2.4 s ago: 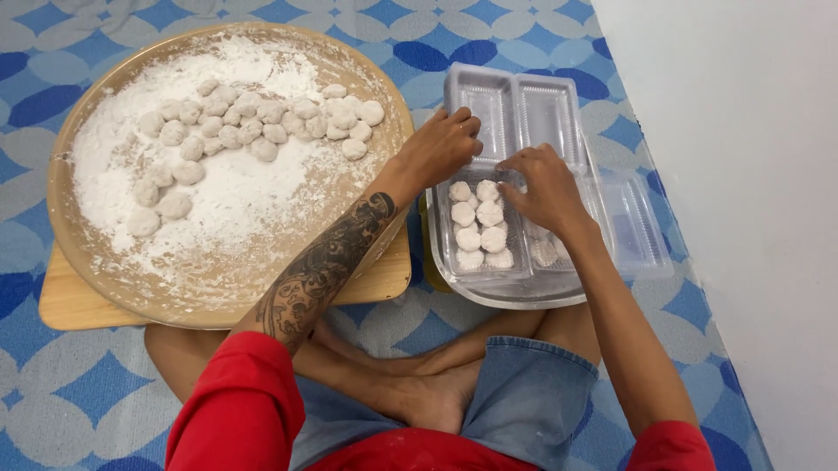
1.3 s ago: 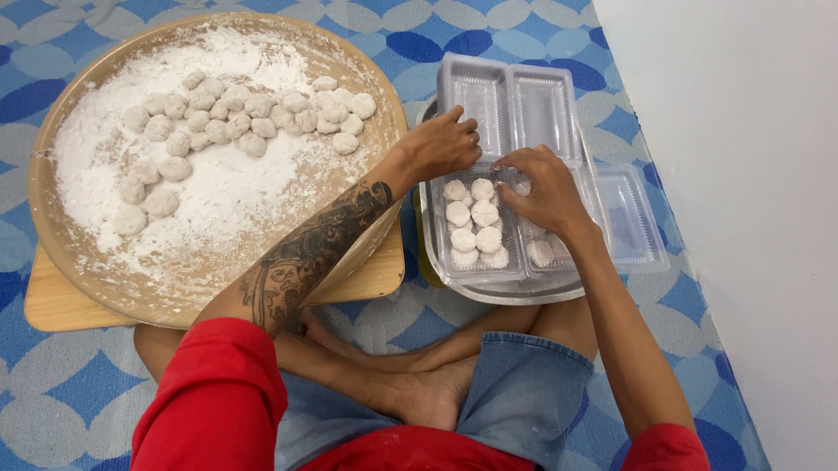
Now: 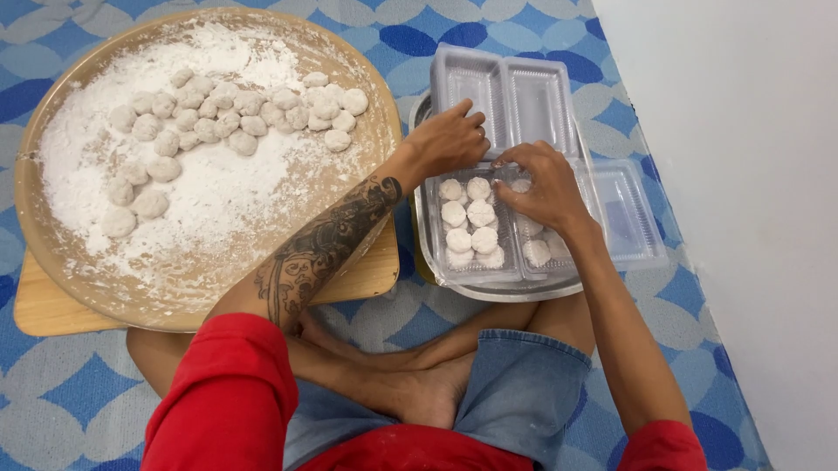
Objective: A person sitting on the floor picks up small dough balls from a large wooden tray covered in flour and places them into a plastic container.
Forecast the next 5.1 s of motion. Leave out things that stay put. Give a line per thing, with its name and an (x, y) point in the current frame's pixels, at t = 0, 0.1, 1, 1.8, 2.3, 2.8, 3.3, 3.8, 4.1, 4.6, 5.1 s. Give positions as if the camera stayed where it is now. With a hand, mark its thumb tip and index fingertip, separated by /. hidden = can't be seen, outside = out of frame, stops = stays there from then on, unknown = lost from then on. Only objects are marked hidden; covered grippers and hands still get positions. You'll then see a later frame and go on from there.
left hand: (467, 143)/(465, 143) (473, 140)/(470, 140) (499, 142)/(492, 126) (498, 140)/(500, 134) (495, 136)/(493, 134) (525, 126)/(526, 112) (527, 129)/(528, 118) (603, 143)/(560, 129) (594, 130)/(562, 129) (590, 144)/(566, 128) (592, 128)/(576, 123)
right hand: (497, 187)/(500, 169) (497, 186)/(500, 168) (528, 127)/(528, 127) (533, 128)/(532, 129) (552, 136)/(550, 133) (548, 130)/(549, 120) (620, 127)/(605, 110) (597, 129)/(591, 109) (593, 131)/(590, 108) (596, 133)/(589, 107) (617, 136)/(599, 119)

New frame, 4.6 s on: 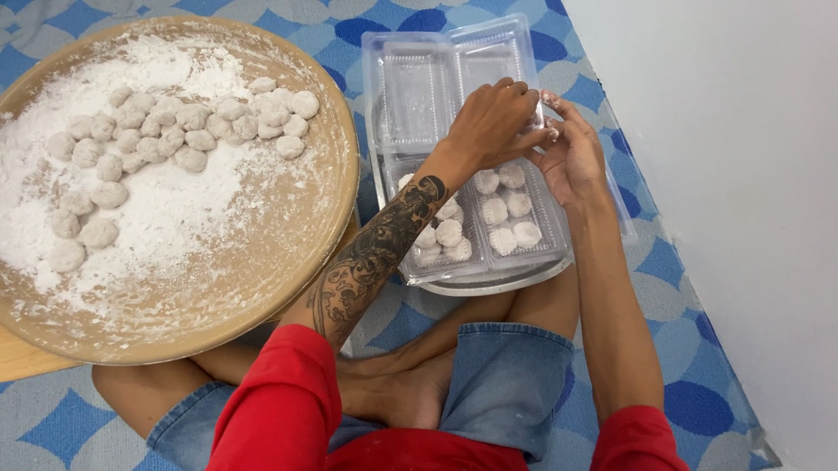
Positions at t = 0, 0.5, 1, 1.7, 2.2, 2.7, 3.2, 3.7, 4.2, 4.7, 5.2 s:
clear plastic clamshell container: (453, 81) (453, 83) (466, 92) (519, 52) (489, 106) (472, 200) (510, 163) (513, 172) (485, 210) (465, 214) (462, 213)
left hand: (547, 129)/(522, 115) (547, 113)/(531, 109) (549, 100)/(549, 87) (541, 59)/(542, 52) (524, 207)/(526, 156) (399, 243)/(383, 204) (412, 198)/(391, 142) (414, 190)/(395, 140) (395, 229)/(390, 195) (436, 244)/(431, 221) (429, 251)/(422, 230)
right hand: (552, 118)/(543, 92) (573, 120)/(554, 103) (568, 125)/(563, 103) (596, 90)/(535, 95) (561, 138)/(554, 103) (571, 209)/(560, 180) (604, 173)/(587, 140) (604, 169)/(595, 140) (569, 217)/(574, 183) (542, 222)/(550, 194) (452, 238)/(447, 212)

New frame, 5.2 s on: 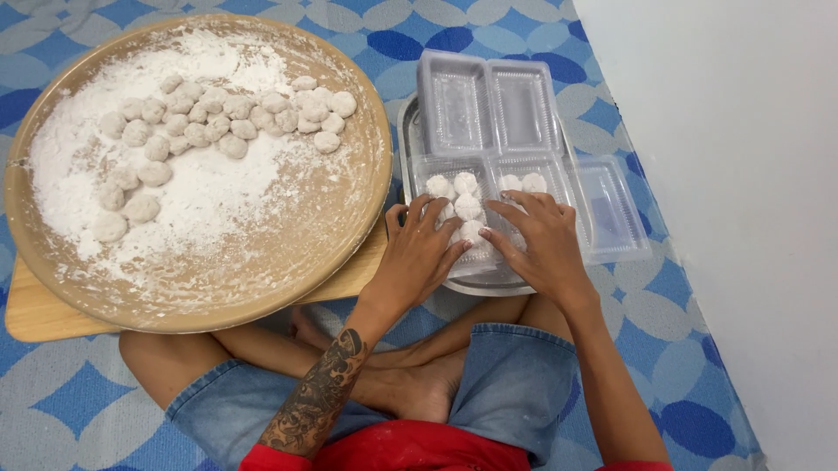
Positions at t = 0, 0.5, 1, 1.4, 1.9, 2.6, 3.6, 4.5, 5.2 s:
floured dough ball: (141, 208) (141, 208) (141, 208) hidden hidden (166, 201) (213, 191) (435, 185) (431, 189)
left hand: (465, 242)/(458, 223) (459, 237)/(455, 210) (278, 198)/(269, 170) (158, 219)/(139, 190) (168, 215)/(143, 200) (148, 198)/(106, 177) (203, 197)/(187, 180) (400, 202)/(401, 179) (308, 181)/(308, 164)
right hand: (487, 232)/(484, 207) (481, 230)/(485, 204) (378, 208)/(367, 187) (268, 191)/(256, 171) (192, 211)/(181, 196) (164, 201)/(172, 188) (209, 185)/(212, 162) (436, 188)/(440, 170) (369, 163)/(369, 152)

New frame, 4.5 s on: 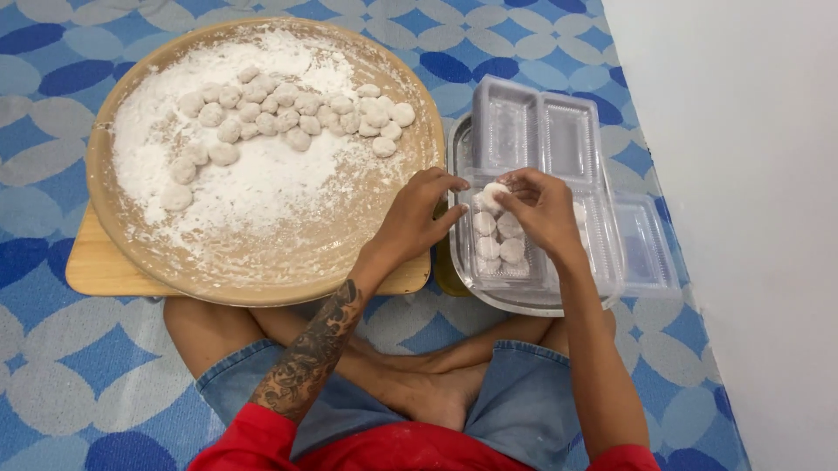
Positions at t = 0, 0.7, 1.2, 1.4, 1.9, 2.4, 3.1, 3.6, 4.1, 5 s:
floured dough ball: (384, 147) (384, 147) (384, 147) (383, 150) (375, 146) (375, 146) (380, 151) (489, 177) (510, 199) (507, 198)
left hand: (461, 207)/(465, 186) (371, 177)/(373, 161) (362, 169)/(364, 153) (361, 173)/(364, 148) (374, 159)/(371, 144) (371, 149)/(367, 130) (377, 153)/(374, 143) (475, 183)/(478, 163) (426, 177)/(430, 164) (295, 143)/(284, 144)
right hand: (493, 198)/(499, 182) (432, 167)/(434, 157) (392, 160)/(398, 143) (397, 155)/(398, 148) (373, 148)/(387, 132) (381, 142)/(388, 132) (384, 150)/(387, 134) (493, 178)/(499, 162) (518, 190)/(515, 178) (336, 148)/(335, 138)

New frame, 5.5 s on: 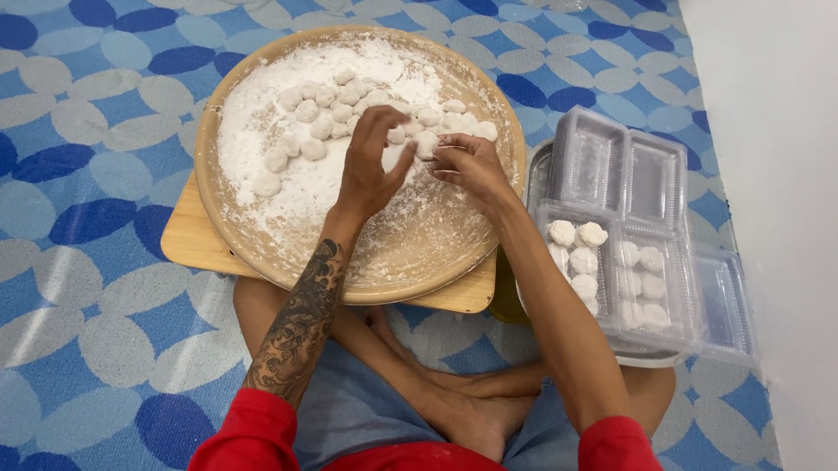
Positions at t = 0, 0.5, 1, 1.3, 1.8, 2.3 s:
floured dough ball: (426, 145) (427, 140) (430, 139) (429, 141) (437, 156) (550, 227)
left hand: (414, 139)/(411, 118) (420, 145)/(413, 137) (423, 144)/(421, 135) (423, 142)/(421, 130) (432, 155)/(428, 145) (534, 229)/(539, 211)
right hand: (435, 151)/(436, 142) (436, 138)/(444, 132) (429, 142)/(435, 127) (423, 146)/(432, 128) (438, 159)/(445, 142) (552, 227)/(555, 211)

